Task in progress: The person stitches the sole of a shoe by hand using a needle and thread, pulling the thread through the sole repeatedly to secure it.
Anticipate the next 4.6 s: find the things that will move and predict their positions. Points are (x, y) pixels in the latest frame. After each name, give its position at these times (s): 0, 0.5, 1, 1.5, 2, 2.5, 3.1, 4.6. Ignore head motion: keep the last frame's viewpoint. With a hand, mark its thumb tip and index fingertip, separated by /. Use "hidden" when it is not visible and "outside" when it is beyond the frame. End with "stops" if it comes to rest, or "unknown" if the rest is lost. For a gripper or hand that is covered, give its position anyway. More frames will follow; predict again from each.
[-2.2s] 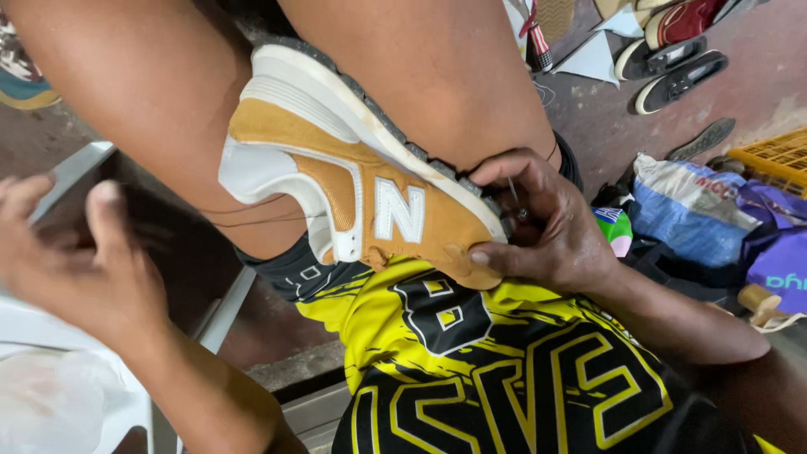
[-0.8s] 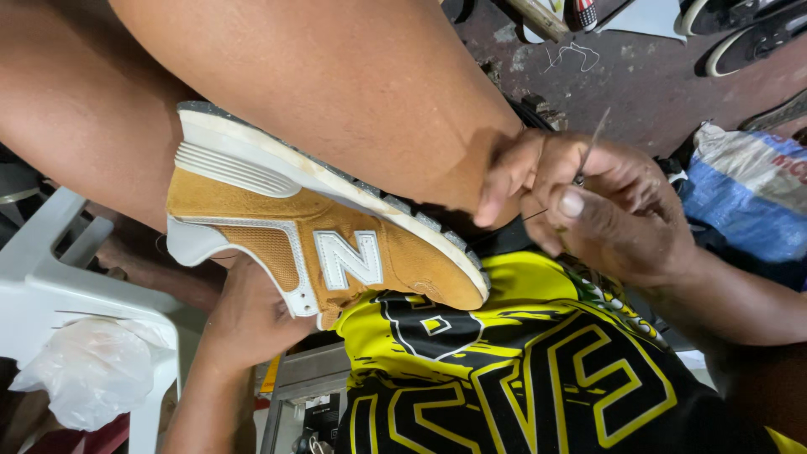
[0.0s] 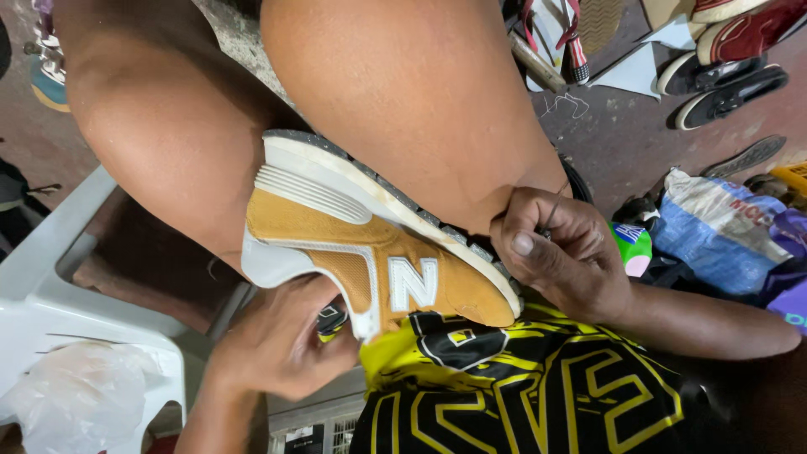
tan and white sneaker: (372, 242) (355, 236) (372, 262) (368, 286) (365, 268) (348, 248) (357, 228) (377, 228)
brass-handled stitching awl: (542, 232) (586, 249) (667, 183) (500, 431) (509, 433) (524, 360) (532, 290) (536, 272)
black thread: (559, 189) (663, 248) (565, 244) (594, 315) stops
left hand: (358, 332)/(373, 297) (443, 313)/(431, 272) (399, 356)/(360, 270) (391, 373)/(348, 254) (399, 354)/(346, 251) (421, 320)/(403, 274) (463, 303)/(417, 253) (470, 307)/(450, 272)
right hand: (521, 240)/(526, 257) (561, 251)/(550, 274) (649, 196)/(607, 185) (511, 381)/(473, 380) (515, 381)/(474, 387) (544, 342)/(494, 330) (542, 278)/(499, 267) (550, 261)/(523, 254)

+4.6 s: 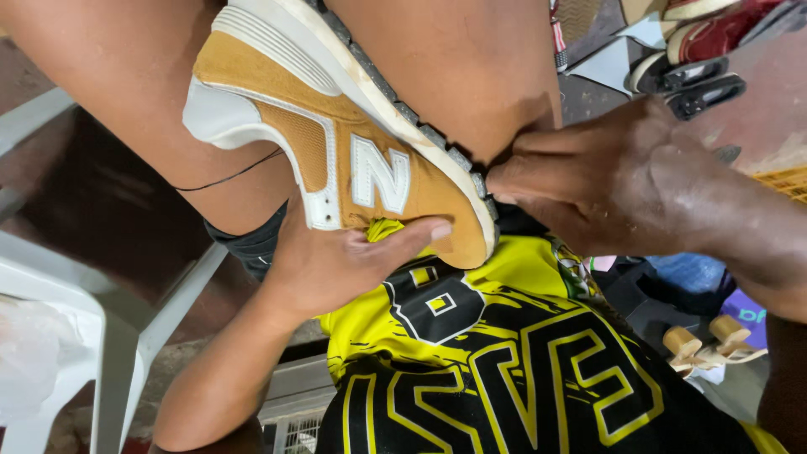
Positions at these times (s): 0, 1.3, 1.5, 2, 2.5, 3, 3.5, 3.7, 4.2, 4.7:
tan and white sneaker: (347, 136) (357, 140) (368, 111) (367, 152) (359, 135) (345, 159) (339, 171) stops
brass-handled stitching awl: (517, 195) (590, 161) (604, 154) (604, 154) (604, 154) (538, 191) (512, 200) (509, 196) (522, 190) (531, 182)
black thread: (233, 174) (329, 214) (231, 239) (238, 207) (209, 173) (205, 180) hidden hidden hidden (505, 196)
left hand: (443, 233)/(424, 199) (231, 223)/(239, 237) (204, 230)/(236, 245) (208, 198)/(248, 198) (375, 217)/(374, 170) (373, 230)/(368, 179) (374, 238)/(372, 198) (378, 234)/(379, 196) (362, 245)/(361, 202) (353, 241)/(347, 206)
right hand: (531, 196)/(504, 183) (464, 280)/(429, 226) (375, 262)/(365, 230) (381, 306)/(384, 298) (406, 324)/(402, 297) (540, 209)/(512, 196) (539, 225)/(497, 201) (530, 224)/(505, 202) (550, 214)/(526, 190) (517, 219)/(553, 180)

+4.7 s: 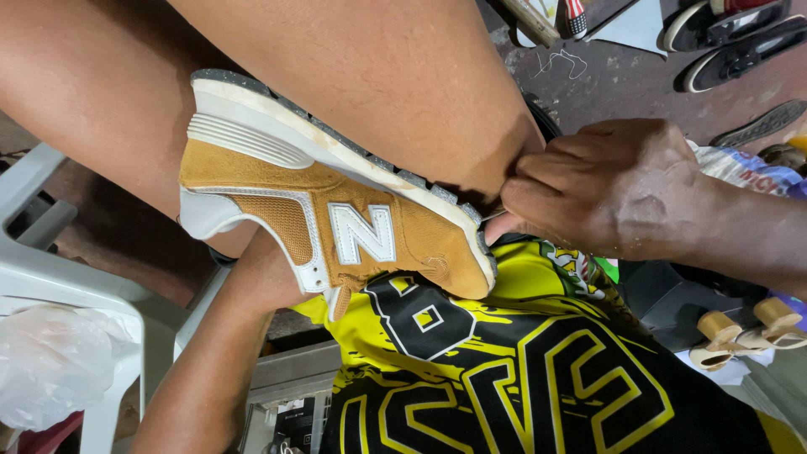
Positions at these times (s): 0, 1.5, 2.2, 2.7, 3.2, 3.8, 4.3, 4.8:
tan and white sneaker: (330, 195) (332, 187) (324, 177) (308, 195) (315, 193) (320, 189) (328, 204) (343, 189)
brass-handled stitching awl: (507, 212) (551, 199) (588, 179) (588, 203) (597, 127) (529, 237) (536, 225) (522, 220)
black thread: (492, 216) (511, 206) (432, 258) (516, 235) (508, 183) (503, 190) (532, 128) (536, 136)
left hand: (353, 261)/(345, 226) (494, 209)/(487, 199) (390, 248)/(428, 233) (462, 254)/(480, 186) (497, 297)/(497, 132) (509, 274)/(502, 106) (285, 272)/(287, 240) (250, 266)/(269, 275)
right hand: (503, 241)/(540, 198) (534, 246)/(537, 188) (533, 222)/(518, 206) (546, 243)/(545, 243) (566, 119)/(570, 120) (535, 226)/(507, 201) (491, 279)/(474, 186) (474, 272)/(471, 190)

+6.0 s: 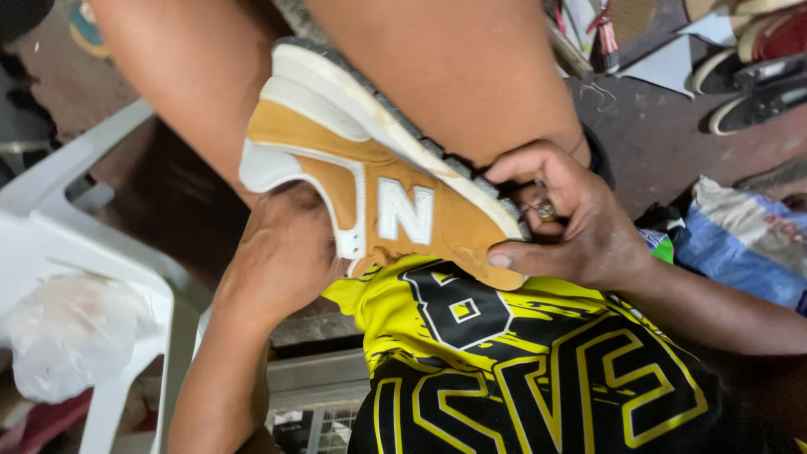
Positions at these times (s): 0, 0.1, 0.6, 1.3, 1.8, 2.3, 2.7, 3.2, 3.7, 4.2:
tan and white sneaker: (376, 174) (373, 174) (373, 183) (355, 193) (367, 194) (380, 185) (356, 180) (355, 194) (343, 175) (364, 167)
brass-handled stitching awl: (543, 209) (543, 212) (552, 228) (597, 202) (555, 176) (564, 171) (599, 182) (508, 295) (512, 283) (518, 227)
black thread: (577, 145) (572, 144) (571, 162) (526, 229) (535, 150) (520, 155) (558, 192) (457, 191) (357, 190) (257, 188)
left hand: (356, 235)/(351, 209) (365, 240)/(363, 215) (377, 240)/(373, 220) (350, 246)/(353, 219) (368, 267)/(370, 237) (366, 294)/(375, 217) (428, 247)/(414, 204) (365, 289)/(314, 174) (396, 273)/(361, 185) (458, 260)/(415, 195)
right hand: (495, 259)/(495, 182) (494, 259)/(491, 181) (500, 281)/(491, 184) (562, 225)/(563, 223) (524, 194)/(533, 217) (544, 186)/(544, 206) (610, 173)/(559, 203) (531, 287)/(497, 266) (537, 280)/(493, 259) (553, 242)/(509, 215)

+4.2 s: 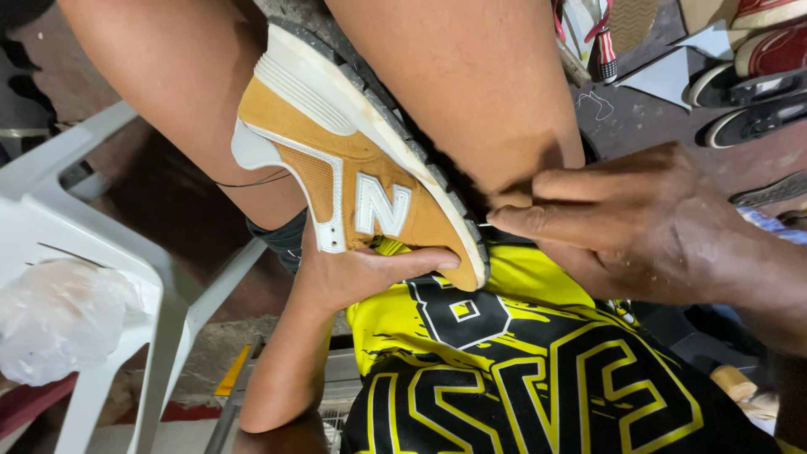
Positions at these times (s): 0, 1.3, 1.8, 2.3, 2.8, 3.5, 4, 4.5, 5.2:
tan and white sneaker: (359, 164) (370, 153) (364, 141) (423, 164) (393, 165) (382, 151) (387, 161) (375, 167) (372, 162)
brass-handled stitching awl: (511, 227) (497, 216) (500, 212) (566, 200) (536, 194) (589, 171) (540, 187) (525, 210) (524, 208)
black thread: (250, 182) (250, 182) (250, 182) (273, 193) (320, 218) (240, 181) (250, 181) (268, 186) (380, 192)
left hand: (450, 260)/(409, 193) (466, 245)/(426, 201) (460, 243)/(424, 190) (218, 197)/(217, 196) (295, 224)/(280, 227) (331, 189)/(339, 191) (407, 218)/(406, 173) (399, 228)/(399, 177) (396, 235)/(396, 192)
right hand: (545, 243)/(502, 215) (548, 244)/(494, 202) (529, 209)/(519, 204) (568, 189)/(553, 185) (496, 244)/(488, 187) (401, 312)/(408, 285) (524, 222)/(508, 178) (540, 227)/(525, 200) (565, 227)/(532, 199)

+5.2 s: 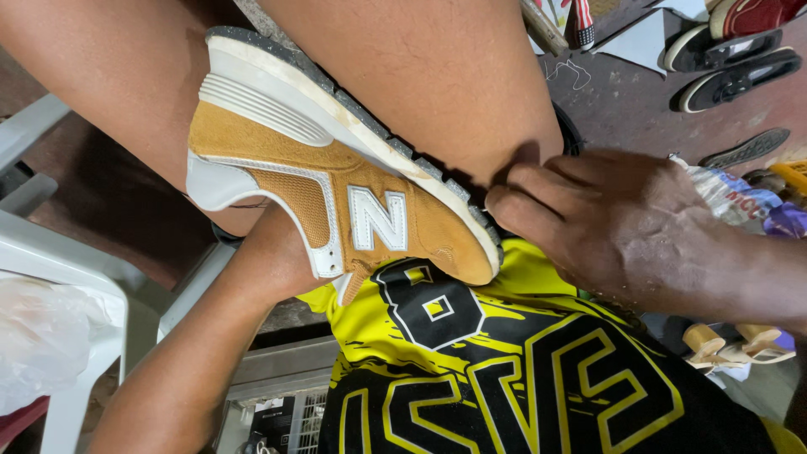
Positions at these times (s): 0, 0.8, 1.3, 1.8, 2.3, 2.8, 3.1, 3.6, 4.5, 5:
tan and white sneaker: (340, 170) (341, 177) (336, 175) (329, 172) (362, 151) (337, 178) (342, 170) (344, 171) (351, 192) (393, 175)
brass-handled stitching awl: (502, 212) (508, 199) (623, 114) (591, 176) (536, 219) (569, 251) (528, 245) (531, 235) (538, 219) (543, 206)
black thread: (349, 206) (492, 204) (526, 165) (553, 191) (460, 229) (512, 236) (459, 257) (556, 168) (569, 151) (278, 238)
left hand: (373, 244)/(369, 198) (371, 232)/(368, 200) (332, 220)/(330, 208) (541, 235)/(517, 203) (435, 241)/(430, 206) (432, 283)/(459, 262) (494, 293)/(510, 182) (538, 272)/(517, 94) (350, 266)/(347, 236) (231, 242)/(225, 237)
right hand: (544, 228)/(509, 202) (514, 236)/(547, 191) (585, 161)/(678, 129) (550, 205)/(620, 168) (500, 232)/(485, 207) (550, 292)/(553, 287) (485, 271)/(480, 244) (649, 103)/(640, 81) (480, 274)/(473, 183) (510, 254)/(511, 168)

